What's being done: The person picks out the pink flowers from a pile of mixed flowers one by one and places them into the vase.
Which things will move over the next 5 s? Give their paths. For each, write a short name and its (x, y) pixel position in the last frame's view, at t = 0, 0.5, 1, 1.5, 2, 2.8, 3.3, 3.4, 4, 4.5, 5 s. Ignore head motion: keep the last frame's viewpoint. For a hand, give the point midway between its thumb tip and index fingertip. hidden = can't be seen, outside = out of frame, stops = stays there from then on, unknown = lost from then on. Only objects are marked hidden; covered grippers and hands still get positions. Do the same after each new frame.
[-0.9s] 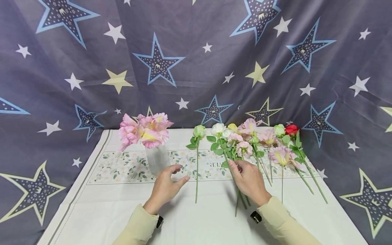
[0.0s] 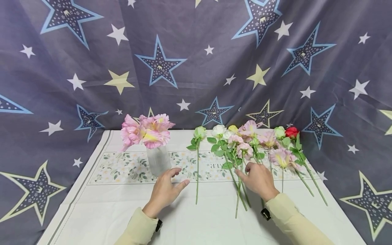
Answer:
pale pink peony stem with two blooms and a bud: (243, 150) (243, 150) (243, 150) (243, 150) (242, 147) (239, 141) (233, 135) (232, 134) (223, 131) (215, 130) (208, 129)
right hand: (235, 171) (235, 181) (236, 185) (237, 188) (237, 183) (234, 180) (230, 179) (229, 179) (221, 180) (213, 180) (207, 182)

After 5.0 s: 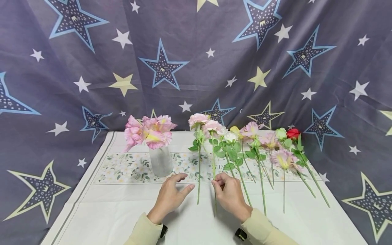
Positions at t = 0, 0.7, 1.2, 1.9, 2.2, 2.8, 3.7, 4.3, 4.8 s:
pale pink peony stem with two blooms and a bud: (209, 130) (202, 134) (200, 136) (202, 134) (191, 127) (167, 115) (135, 97) (115, 83) (134, 93)
left hand: (186, 179) (199, 176) (202, 179) (199, 177) (192, 170) (178, 153) (158, 131) (150, 120) (152, 129)
right hand: (208, 182) (202, 186) (201, 189) (201, 188) (203, 185) stops

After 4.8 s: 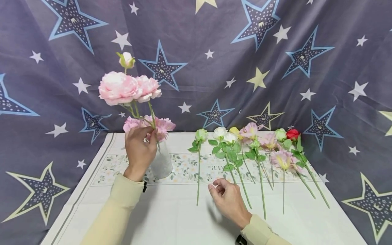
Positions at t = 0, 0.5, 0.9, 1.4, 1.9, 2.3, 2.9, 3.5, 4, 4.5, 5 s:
pale pink peony stem with two blooms and a bud: (133, 94) (144, 98) (155, 118) stops
left hand: (151, 130) (154, 138) (153, 146) (162, 157) (171, 166) (176, 172) (180, 178) (179, 180) stops
right hand: (205, 185) (205, 185) (205, 185) (208, 182) (212, 180) (214, 177) (221, 174) (233, 167) (244, 162) (254, 159) (257, 164)

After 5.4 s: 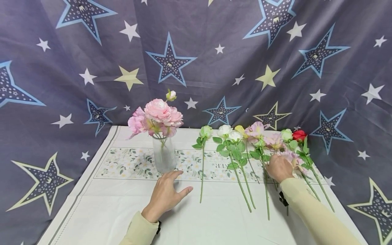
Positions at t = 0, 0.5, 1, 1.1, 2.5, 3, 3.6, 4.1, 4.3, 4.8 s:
pink ruffled flower with a yellow centre: (256, 131) (256, 131) (258, 129) (257, 129) (245, 129) (239, 131) (232, 132) (227, 133) (225, 134) (216, 136)
left hand: (182, 179) (182, 179) (184, 179) (184, 179) (185, 179) (187, 180) (191, 181) (192, 180) (193, 180) (196, 180)
right hand: (263, 166) (266, 167) (265, 167) (264, 167) (245, 170) (240, 174) (234, 177) (227, 180) (224, 181) (217, 186)

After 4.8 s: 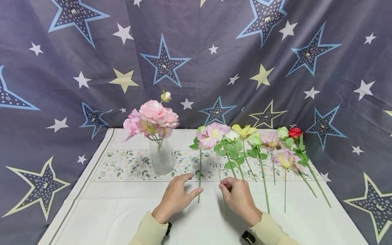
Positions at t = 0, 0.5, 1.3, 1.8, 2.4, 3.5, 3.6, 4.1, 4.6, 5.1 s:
pink ruffled flower with a yellow centre: (212, 136) (203, 141) (196, 147) (189, 148) (177, 140) (131, 115) (127, 113) (110, 105) (122, 109) (143, 120)
left hand: (193, 180) (200, 178) (201, 172) (196, 171) (185, 162) (148, 132) (146, 129) (134, 124) (135, 125) (147, 135)
right hand: (214, 185) (208, 191) (202, 198) (201, 195) (208, 185) (214, 181) stops

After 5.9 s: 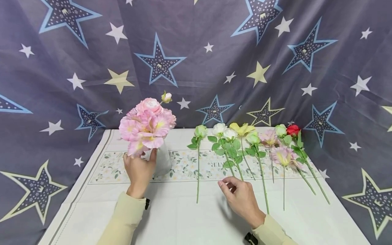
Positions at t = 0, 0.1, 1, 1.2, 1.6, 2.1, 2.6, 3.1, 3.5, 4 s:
left hand: (148, 147) (147, 148) (162, 160) (168, 164) (176, 171) (180, 175) (178, 175) (178, 177) (179, 178) (181, 179)
right hand: (214, 182) (214, 182) (218, 180) (220, 179) (224, 177) (231, 173) (242, 167) (253, 162) (260, 158) (265, 157)

